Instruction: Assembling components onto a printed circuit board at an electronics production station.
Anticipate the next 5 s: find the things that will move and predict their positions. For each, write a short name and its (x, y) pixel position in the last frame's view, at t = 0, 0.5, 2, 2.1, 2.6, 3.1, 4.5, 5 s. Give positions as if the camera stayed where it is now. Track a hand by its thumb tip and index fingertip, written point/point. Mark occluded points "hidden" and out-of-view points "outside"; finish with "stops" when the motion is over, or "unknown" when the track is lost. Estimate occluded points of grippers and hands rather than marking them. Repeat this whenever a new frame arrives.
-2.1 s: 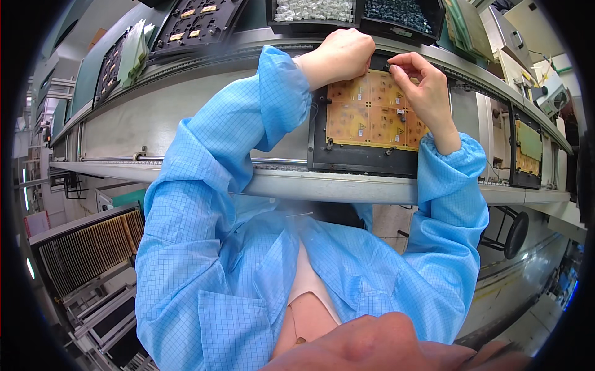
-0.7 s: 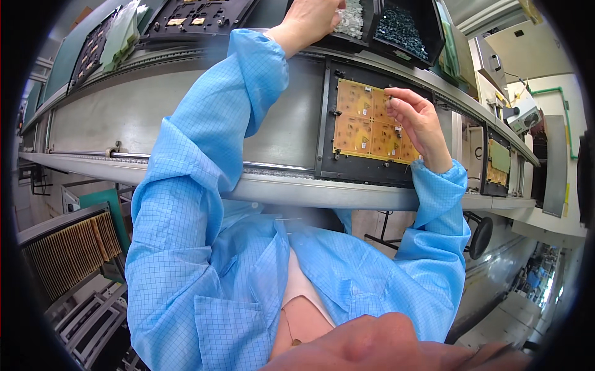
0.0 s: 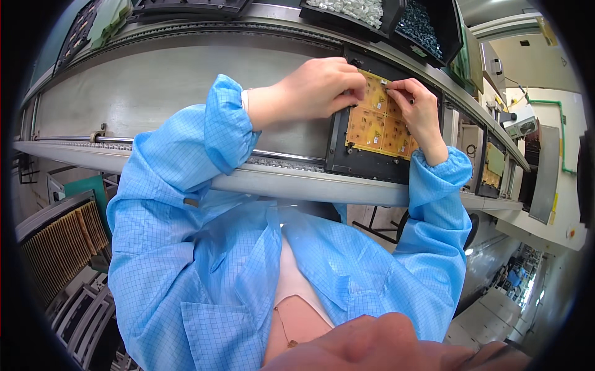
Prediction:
small white connector: hidden (358, 123) (340, 102) (342, 103) (363, 112) (352, 108) (342, 114) (342, 114)
small dark capacitor: hidden hidden hidden (420, 30) (361, 86) (352, 86) (358, 110) (359, 108)
left hand: (355, 98)/(357, 92) (354, 130)/(356, 125) (324, 96)/(327, 90) (324, 98)/(326, 91) (335, 108)/(340, 96) (325, 99)/(329, 93) (321, 71)/(327, 66) (319, 74)/(323, 67)
right hand: (393, 89)/(391, 85) (397, 89)/(395, 84) (444, 28)/(442, 20) (435, 41)/(430, 33) (390, 101)/(381, 93) (382, 102)/(372, 93) (364, 117)/(362, 112) (364, 115)/(362, 109)

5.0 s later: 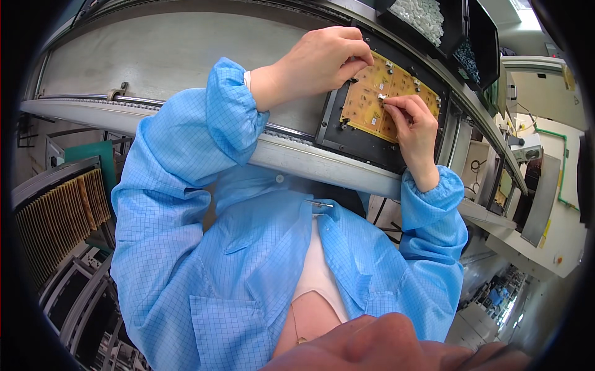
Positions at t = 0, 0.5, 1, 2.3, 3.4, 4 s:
black carrier tray: (389, 102) (389, 102) (389, 102) (376, 101) (442, 136) (442, 136)
yellow circuit board panel: (391, 97) (391, 97) (391, 97) (376, 99) (429, 136) (429, 136)
green cover plate: hidden hidden hidden outside (431, 81) (369, 79)
small dark capacitor: (383, 102) (384, 104) hidden (351, 93) hidden hidden
left hand: (364, 64)/(367, 60) (362, 63)/(363, 59) (325, 17)/(334, 13) outside (383, 84)/(430, 44) (330, 87)/(361, 49)
right hand: (391, 106)/(390, 101) (393, 109)/(391, 104) (398, 112)/(394, 106) (431, 136)/(422, 132) (464, 100)/(441, 92) (449, 104)/(430, 98)

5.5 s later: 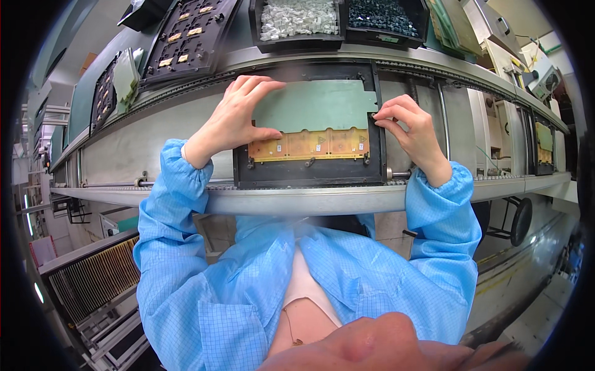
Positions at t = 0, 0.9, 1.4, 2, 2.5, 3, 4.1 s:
black carrier tray: (310, 124) (310, 124) (321, 116) (418, 112) (483, 122) (482, 128) (482, 128)
yellow circuit board panel: (310, 136) (310, 136) (336, 132) (424, 128) (486, 137) (482, 142) (482, 142)
green cover plate: (313, 106) (316, 106) (309, 105) (418, 101) (483, 113) stops
black carrier tray: (189, 33) (189, 33) (189, 33) (211, 28) (202, 64) (261, 135) (368, 82)
left hand: (276, 133)/(284, 86) (283, 136)/(290, 89) (248, 105)/(253, 94) (232, 41)/(248, 62) (200, 98)/(211, 91) (216, 169)/(231, 156) (127, 184)/(106, 184)
right hand: (382, 122)/(380, 116) (385, 123)/(390, 121) (284, 183)/(272, 156) (366, 161)/(366, 146) (430, 131)/(435, 129) (357, 94)/(345, 103) (439, 69)/(438, 59)

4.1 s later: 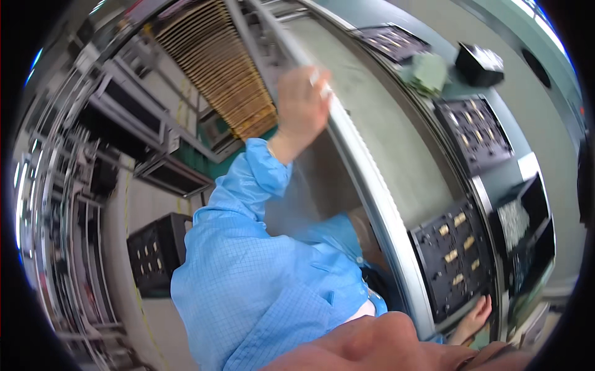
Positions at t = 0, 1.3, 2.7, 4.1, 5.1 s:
yellow circuit board panel: hidden (437, 213) (434, 245) (442, 257) (442, 257)
left hand: (331, 97)/(331, 75) (389, 252)/(411, 249) (442, 224)/(453, 216) (414, 250)/(411, 234) (445, 201)/(451, 200)
right hand: (483, 299)/(489, 295) (452, 234)/(453, 217) (449, 267)/(460, 259) (439, 305)/(442, 297) (474, 259)/(478, 258)

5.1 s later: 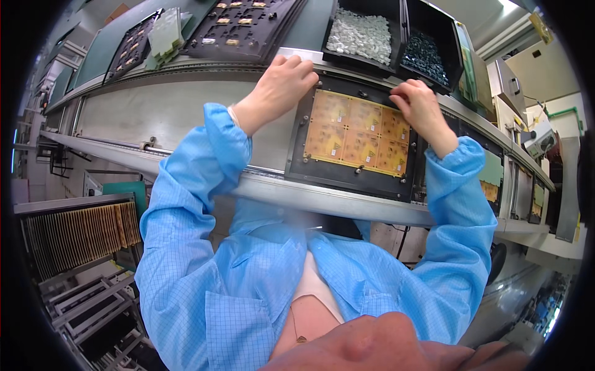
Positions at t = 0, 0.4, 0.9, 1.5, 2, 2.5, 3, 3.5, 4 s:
small white connector: hidden hidden hidden hidden hidden (361, 57) (370, 103) (369, 103) (374, 102)
small dark capacitor: hidden hidden hidden hidden hidden hidden (413, 60) (407, 91) (400, 96)
left hand: (307, 88)/(311, 82) (311, 88)/(310, 87) (318, 105)/(315, 95) (324, 109)/(313, 100) (360, 43)/(359, 40) (355, 57)/(358, 52) (363, 98)/(365, 95) (360, 101)/(359, 96) (368, 101)/(366, 98)
right hand: (394, 97)/(397, 93) (360, 92)/(360, 90) (368, 98)/(364, 94) (414, 146)/(416, 137) (386, 130)/(386, 120) (412, 58)/(410, 57) (413, 61)/(417, 59) (409, 95)/(408, 90) (404, 100)/(401, 95)

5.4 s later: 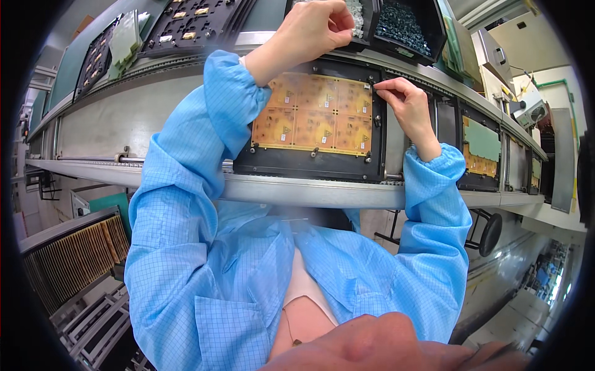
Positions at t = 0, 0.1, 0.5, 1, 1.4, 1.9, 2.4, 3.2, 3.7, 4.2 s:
small white connector: hidden hidden (340, 43) (337, 47) (332, 52) hidden hidden hidden hidden (370, 115)
small dark capacitor: hidden hidden hidden hidden hidden hidden hidden (390, 75) (385, 82) (397, 114)
left hand: (353, 31)/(348, 25) (348, 35)/(343, 30) (336, 45)/(333, 40) (337, 47)/(333, 42) (329, 54)/(328, 50) (360, 96)/(366, 88) (357, 94)/(358, 89) (357, 108)/(353, 103) (363, 111)/(358, 105) (326, 23)/(319, 19)
right hand: (381, 91)/(377, 84) (381, 91)/(377, 83) (383, 91)/(383, 80) (385, 90)/(385, 80) (393, 71)/(397, 71) (386, 27)/(389, 22) (394, 19)/(391, 17) (394, 79)/(391, 72) (390, 87)/(387, 80) (406, 117)/(399, 106)

